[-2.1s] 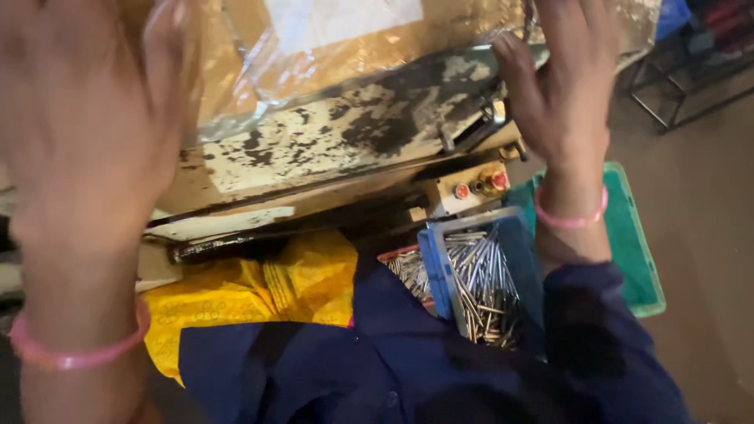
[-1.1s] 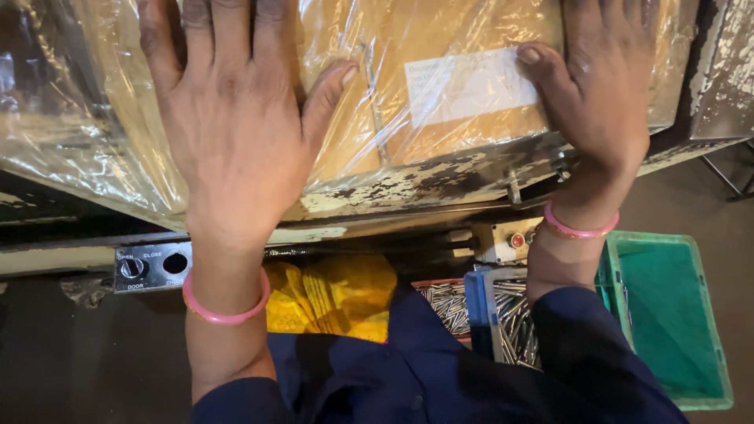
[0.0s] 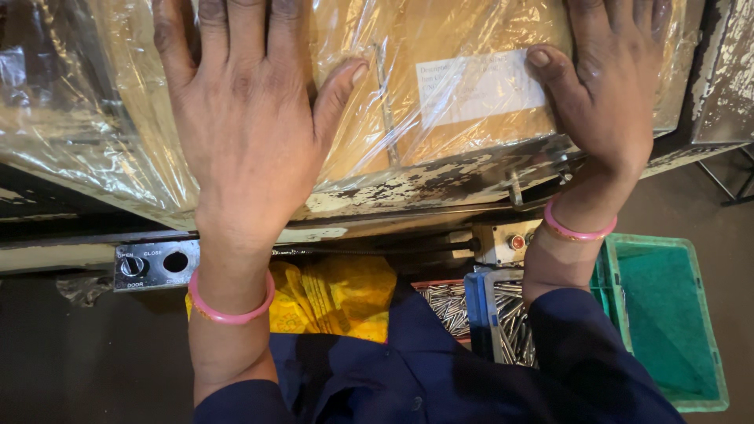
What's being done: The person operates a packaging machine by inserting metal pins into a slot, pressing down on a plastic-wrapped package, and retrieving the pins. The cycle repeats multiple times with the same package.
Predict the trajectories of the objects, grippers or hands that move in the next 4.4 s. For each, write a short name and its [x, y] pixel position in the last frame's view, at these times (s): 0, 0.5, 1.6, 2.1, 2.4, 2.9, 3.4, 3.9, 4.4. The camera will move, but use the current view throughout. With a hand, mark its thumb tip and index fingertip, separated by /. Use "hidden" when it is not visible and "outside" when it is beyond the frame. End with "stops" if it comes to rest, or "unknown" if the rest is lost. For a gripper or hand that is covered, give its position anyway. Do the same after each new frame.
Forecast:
left hand: [351, 68]/outside [348, 70]/outside [345, 71]/outside [347, 71]/outside [346, 70]/outside [343, 74]/outside [338, 79]/outside [340, 80]/outside [341, 81]/[274, 1]
right hand: [533, 55]/outside [533, 54]/outside [536, 59]/outside [536, 60]/[564, 2] [539, 59]/outside [537, 59]/[559, 6] [538, 60]/[561, 7] [540, 60]/[564, 10] [544, 65]/[568, 13]

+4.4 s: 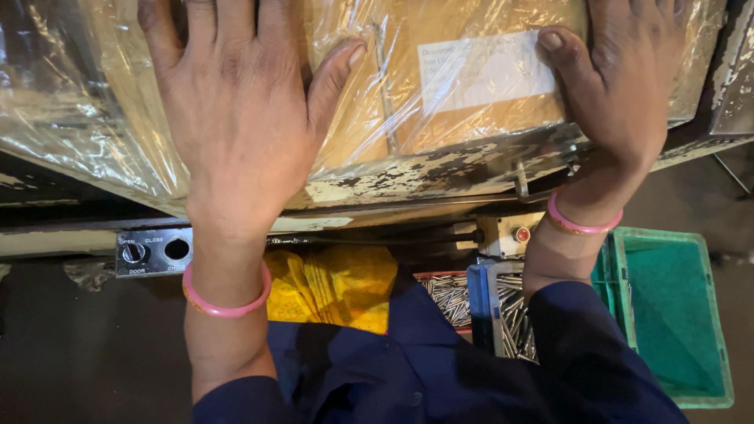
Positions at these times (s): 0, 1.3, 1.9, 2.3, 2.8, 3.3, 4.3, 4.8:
sliding machine door with plastic-covered cardboard panel: [448, 91] [448, 91] [468, 67] [479, 52] [447, 26] [15, 95] outside outside
plain steel pin: hidden hidden hidden hidden hidden [506, 188] [358, 12] outside
left hand: [339, 62]/outside [383, 78]/[319, 28] [584, 204]/[569, 162] [597, 177]/[593, 168] [579, 167]/[569, 141] [330, 177]/[331, 189] [262, 207]/[264, 206] [258, 218]/[260, 224]
right hand: [556, 48]/outside [574, 61]/outside [544, 311]/[556, 318] [538, 317]/[546, 318] [568, 289]/[564, 288] [538, 195]/[528, 186] [361, 4]/[353, 1] outside

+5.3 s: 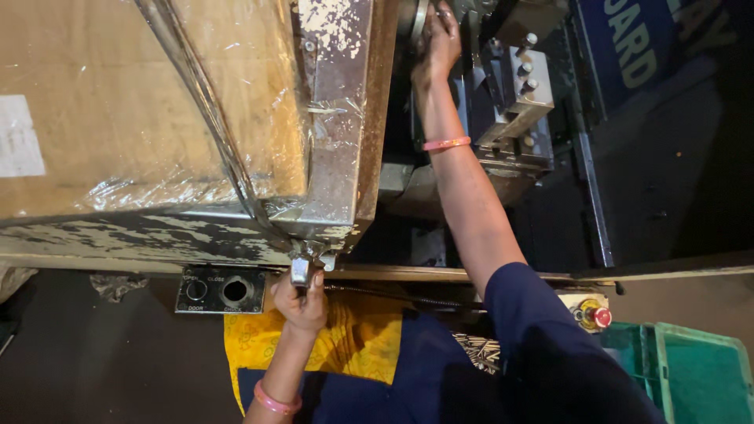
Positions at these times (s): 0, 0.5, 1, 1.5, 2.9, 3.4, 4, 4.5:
sliding machine door with plastic-covered cardboard panel: [124, 135] [125, 137] [127, 143] [126, 143] [123, 137] [123, 137] [101, 124] [157, 127]
plain steel pin: [439, 41] [441, 28] [440, 16] [432, 15] [431, 17] [429, 10] [429, 10] hidden
machined steel pin: [431, 45] [431, 74] [436, 73] [425, 73] [427, 76] [427, 76] [423, 149] [457, 182]
left hand: [317, 273]/[318, 271] [318, 270]/[318, 268] [317, 272]/[318, 269] [319, 284]/[320, 273] [198, 289]/[198, 307] [214, 273]/[190, 276] [297, 269]/[292, 246] [303, 254]/[282, 234]
right hand: outside [480, 1]/[452, 10] outside outside outside/[427, 2] [444, 5]/[425, 27] [432, 137]/[406, 113] [450, 178]/[433, 152]

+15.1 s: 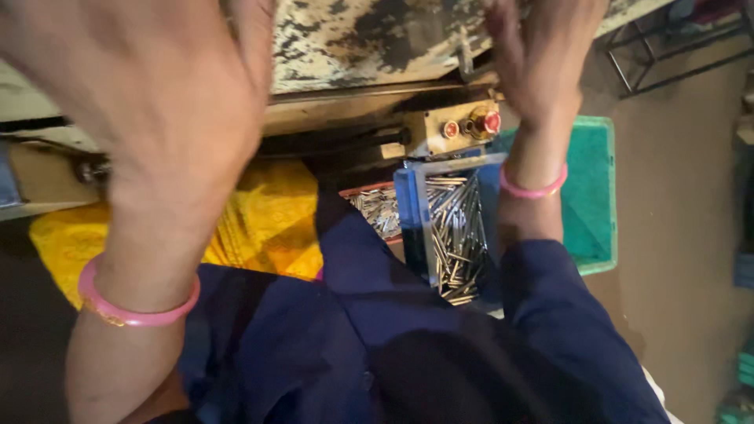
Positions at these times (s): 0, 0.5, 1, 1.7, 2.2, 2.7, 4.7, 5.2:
sliding machine door with plastic-covered cardboard panel: [342, 35] [342, 35] [276, 64] [236, 52] outside outside outside outside
plain steel pin: hidden hidden hidden [478, 187] [383, 30] outside hidden hidden
left hand: [213, 35]/outside [476, 96]/[470, 34] [539, 80]/[528, 73] [499, 92]/[481, 75] [142, 77]/[160, 91] [122, 111]/[144, 124] outside outside
right hand: [508, 0]/outside [447, 224]/[475, 220] [457, 208]/[468, 205] [478, 189]/[474, 187] [396, 25]/[383, 21] outside unknown

